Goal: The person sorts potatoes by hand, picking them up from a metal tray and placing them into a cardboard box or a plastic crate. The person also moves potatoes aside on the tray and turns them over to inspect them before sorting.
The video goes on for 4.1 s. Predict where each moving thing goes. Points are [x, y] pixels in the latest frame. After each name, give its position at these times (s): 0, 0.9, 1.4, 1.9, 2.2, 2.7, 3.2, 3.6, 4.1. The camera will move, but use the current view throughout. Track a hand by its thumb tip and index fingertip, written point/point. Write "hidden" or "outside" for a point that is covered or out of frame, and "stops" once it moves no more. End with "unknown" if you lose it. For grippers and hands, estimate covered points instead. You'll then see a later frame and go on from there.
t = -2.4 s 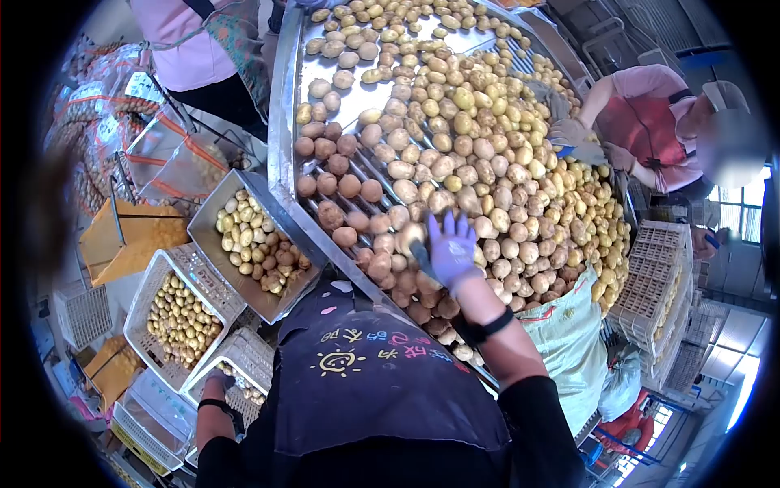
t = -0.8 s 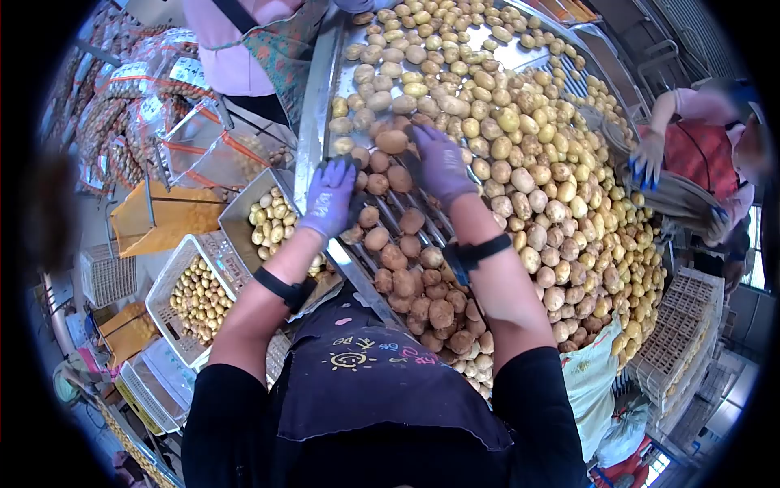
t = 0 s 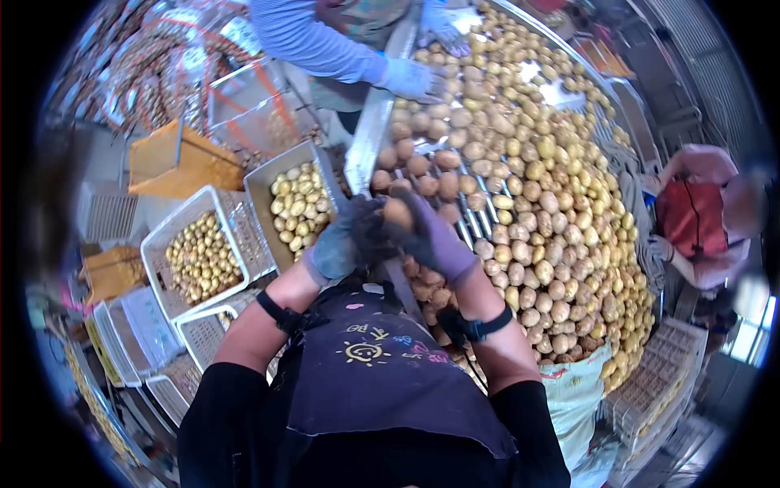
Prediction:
left hand: [367, 203]/[392, 201] [244, 303]/[245, 293] [397, 258]/[404, 229] [423, 172]/[434, 145] [416, 148]/[425, 122] [418, 159]/[424, 135] [427, 182]/[447, 167] [445, 176]/[445, 155] [436, 214]/[448, 217]
right hand: [394, 224]/[393, 191] [487, 291]/[498, 270] [488, 253]/[514, 234] [465, 264]/[482, 235] [494, 212]/[508, 195] [487, 283]/[503, 256] [478, 251]/[489, 229] [483, 222]/[484, 216] [473, 220]/[477, 206]

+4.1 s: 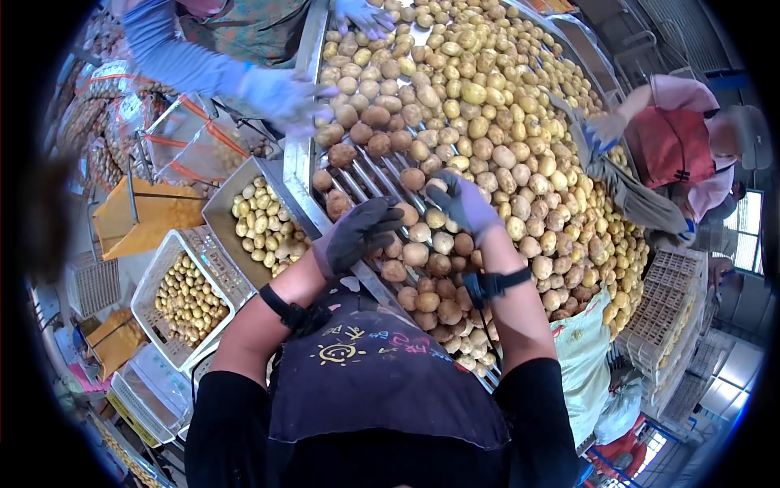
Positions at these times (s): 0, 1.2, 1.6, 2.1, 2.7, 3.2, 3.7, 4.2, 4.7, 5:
small pale potato: hidden hidden hidden [364, 178] [253, 219] [238, 252] [165, 301] hidden hidden hidden
left hand: [379, 202]/[396, 201] [375, 193]/[376, 160] [358, 143]/[349, 119] [348, 170]/[374, 168] [239, 216]/[261, 199] [258, 258]/[234, 226] [175, 297]/[158, 293] [347, 230]/[347, 199] [398, 212]/[393, 173] [394, 211]/[391, 175]
right hand: [423, 197]/[426, 181] [428, 178]/[436, 158] [402, 124]/[403, 122] [372, 187]/[371, 151] [379, 229]/[382, 205] [368, 245]/[369, 222] [382, 253]/[381, 231] [399, 256]/[401, 223] [459, 108]/[478, 95] [395, 112]/[413, 86]

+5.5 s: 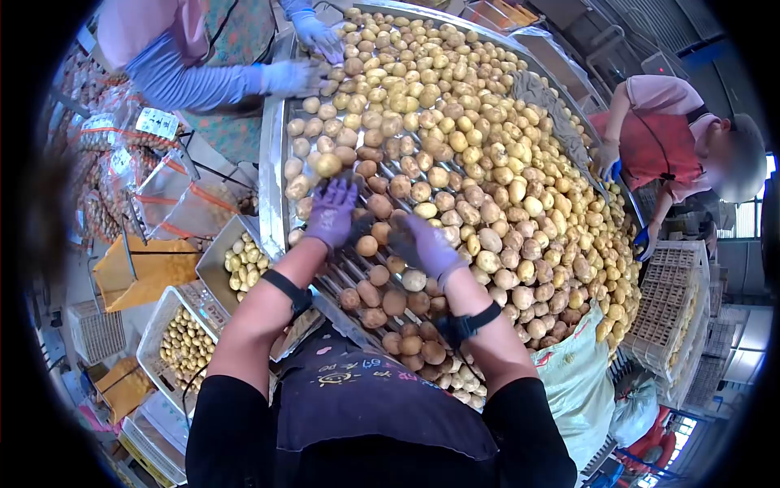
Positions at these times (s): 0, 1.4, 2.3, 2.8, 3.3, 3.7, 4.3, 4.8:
small tan potato: hidden hidden [335, 209] [336, 225] [311, 235] [161, 344] hidden hidden
tan oval potato: hidden hidden hidden hidden hidden hidden [344, 207] [353, 294]
left hand: [363, 207]/[349, 177] [335, 242]/[328, 209] [343, 205]/[348, 192] [343, 221]/[353, 207] [316, 241]/[322, 222] [172, 309]/[165, 309] [269, 256]/[289, 237] [163, 208]/[181, 202]
right hand: [397, 229]/[403, 213] [415, 131]/[416, 124] [429, 130]/[430, 115] [412, 172]/[417, 161] [430, 127]/[432, 124] [408, 139]/[411, 130] [342, 199]/[333, 185] [351, 295]/[343, 269]

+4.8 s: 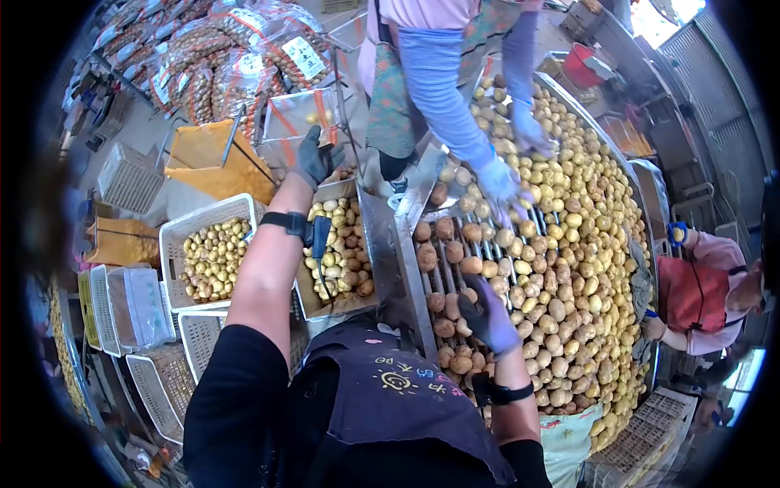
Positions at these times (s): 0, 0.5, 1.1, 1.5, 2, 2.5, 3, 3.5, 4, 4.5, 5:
small yellow potato: hidden hidden hidden hidden [493, 252] [485, 266] [473, 276] [355, 169] hidden hidden hidden
left hand: [322, 128]/[338, 136] [469, 296]/[483, 269] [459, 200]/[470, 180] [458, 224]/[464, 199] [501, 242]/[507, 240] [491, 256]/[499, 258] [478, 262]/[487, 266] [351, 162]/[368, 163] [308, 252]/[318, 249] [302, 281]/[307, 282] [346, 259]/[340, 251]
right hand: [465, 297]/[471, 274] [498, 302]/[516, 287] [546, 251]/[559, 247] [527, 252]/[535, 243] [535, 227]/[531, 219] [546, 229]/[550, 216] [524, 265]/[532, 253] [442, 286]/[443, 267] [390, 299]/[391, 266] [463, 276]/[481, 257] [478, 276]/[488, 262]

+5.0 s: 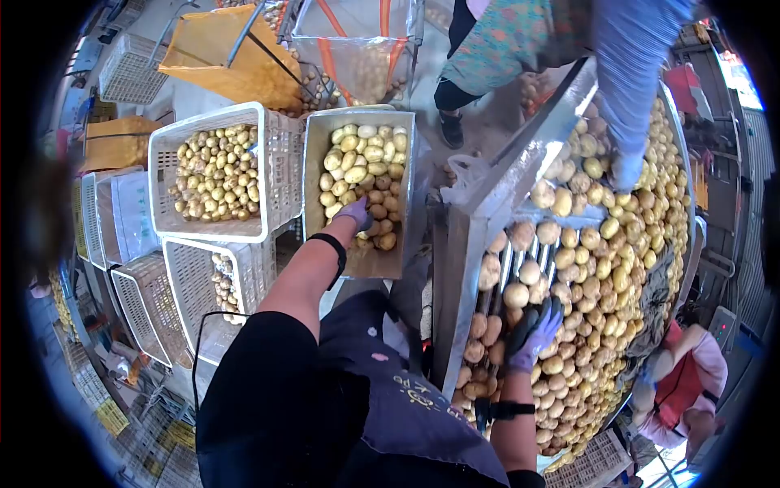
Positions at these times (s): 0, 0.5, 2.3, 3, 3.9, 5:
left hand: [372, 212]/[366, 196] [372, 202]/[366, 184] [242, 191]/[239, 182] [486, 360]/[521, 346] [496, 355]/[531, 344] [558, 231]/[596, 207]
right hand: [532, 308]/[548, 296] [540, 302]/[551, 295] [549, 305]/[560, 291] [567, 392]/[586, 398] [524, 435]/[544, 435] [597, 289]/[618, 273]

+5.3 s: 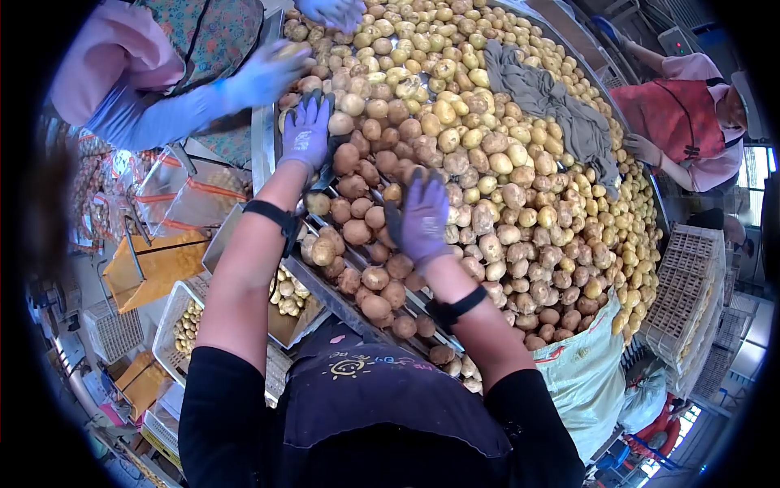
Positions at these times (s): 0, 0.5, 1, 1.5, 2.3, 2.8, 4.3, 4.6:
rough brown potato: hidden hidden [283, 243] [329, 306] [346, 299] [307, 329] [280, 336] [279, 338]
oblong reddish-brown potato: hidden hidden hidden hidden [345, 275] [310, 307] [273, 317] [270, 318]
left hand: [326, 131]/[326, 93] [313, 150]/[310, 121] [282, 256]/[301, 237] [322, 283]/[341, 283] [316, 255]/[355, 250] [310, 314]/[315, 299] [251, 306]/[277, 300] [245, 309]/[274, 299]
right hand: [396, 192]/[412, 165] [415, 191]/[419, 176] [417, 188]/[424, 176] [460, 218]/[478, 200] [421, 261]/[432, 238] [420, 255]/[444, 227] [325, 267]/[309, 248] [299, 259]/[296, 240]

